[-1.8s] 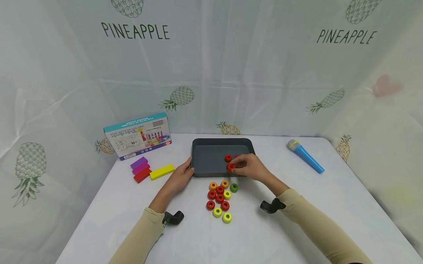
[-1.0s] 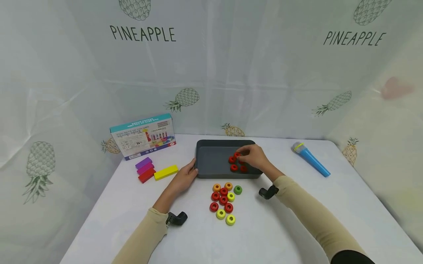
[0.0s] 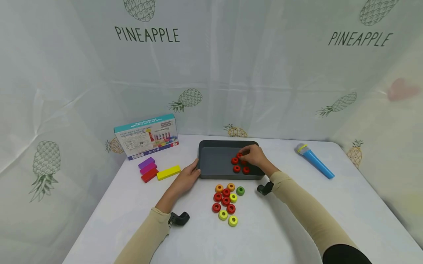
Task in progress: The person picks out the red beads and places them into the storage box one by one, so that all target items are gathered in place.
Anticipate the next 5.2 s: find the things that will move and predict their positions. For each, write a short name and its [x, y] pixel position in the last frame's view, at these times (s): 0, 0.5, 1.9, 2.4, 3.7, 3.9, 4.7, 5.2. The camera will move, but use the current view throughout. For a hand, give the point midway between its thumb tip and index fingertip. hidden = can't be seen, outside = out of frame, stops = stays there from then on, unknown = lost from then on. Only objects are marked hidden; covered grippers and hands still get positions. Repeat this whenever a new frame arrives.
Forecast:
right hand: [241, 157] [241, 157] [241, 166] [239, 178] [233, 211] [232, 211] [233, 212] [234, 206]

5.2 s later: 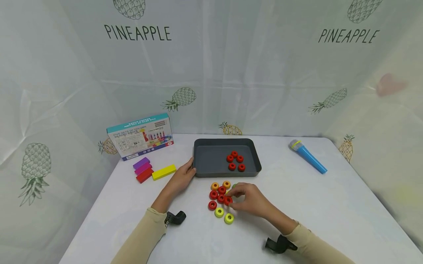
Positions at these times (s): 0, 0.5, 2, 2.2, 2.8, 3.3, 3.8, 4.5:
red bead: [228, 201] [226, 187] [219, 165] stops
right hand: [230, 204] [227, 191] [221, 167] [221, 167] [219, 167] [219, 167] [218, 168] [213, 184]

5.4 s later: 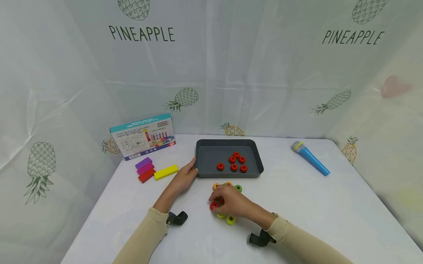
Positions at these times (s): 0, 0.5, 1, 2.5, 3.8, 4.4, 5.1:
red bead: [213, 206] [213, 206] [213, 206] [215, 170] [220, 157] stops
right hand: [211, 209] [211, 211] [211, 210] [214, 173] [220, 159] [220, 159] [219, 165]

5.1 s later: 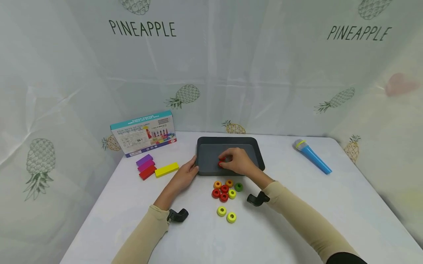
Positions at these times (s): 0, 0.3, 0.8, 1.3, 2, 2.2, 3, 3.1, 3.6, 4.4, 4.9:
red bead: [216, 194] [216, 194] [216, 194] [216, 194] [216, 194] [216, 193] [214, 183] [214, 182] [211, 174] [209, 163] [210, 164]
right hand: [221, 164] [219, 176] [216, 192] [216, 197] [215, 198] [216, 197] [214, 186] [213, 185] [211, 177] [209, 166] [210, 166]

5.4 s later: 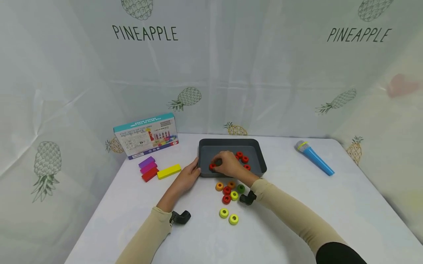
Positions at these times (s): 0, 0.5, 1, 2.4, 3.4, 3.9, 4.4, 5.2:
red bead: [226, 199] [226, 199] [226, 199] [226, 199] [222, 173] [220, 165] [216, 159] [216, 159]
right hand: [214, 167] [218, 170] [222, 187] [226, 203] [221, 177] [219, 168] [216, 161] [216, 160]

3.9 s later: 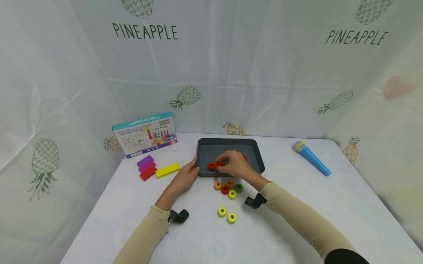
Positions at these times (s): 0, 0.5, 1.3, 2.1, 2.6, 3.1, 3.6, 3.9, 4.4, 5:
red bead: [225, 190] [225, 190] [225, 190] [225, 190] [225, 190] [225, 190] [224, 189] [224, 189] [224, 189] [224, 174]
right hand: [217, 167] [214, 161] [215, 159] [218, 162] [221, 173] [225, 187] [224, 192] [224, 193] [223, 192] [224, 176]

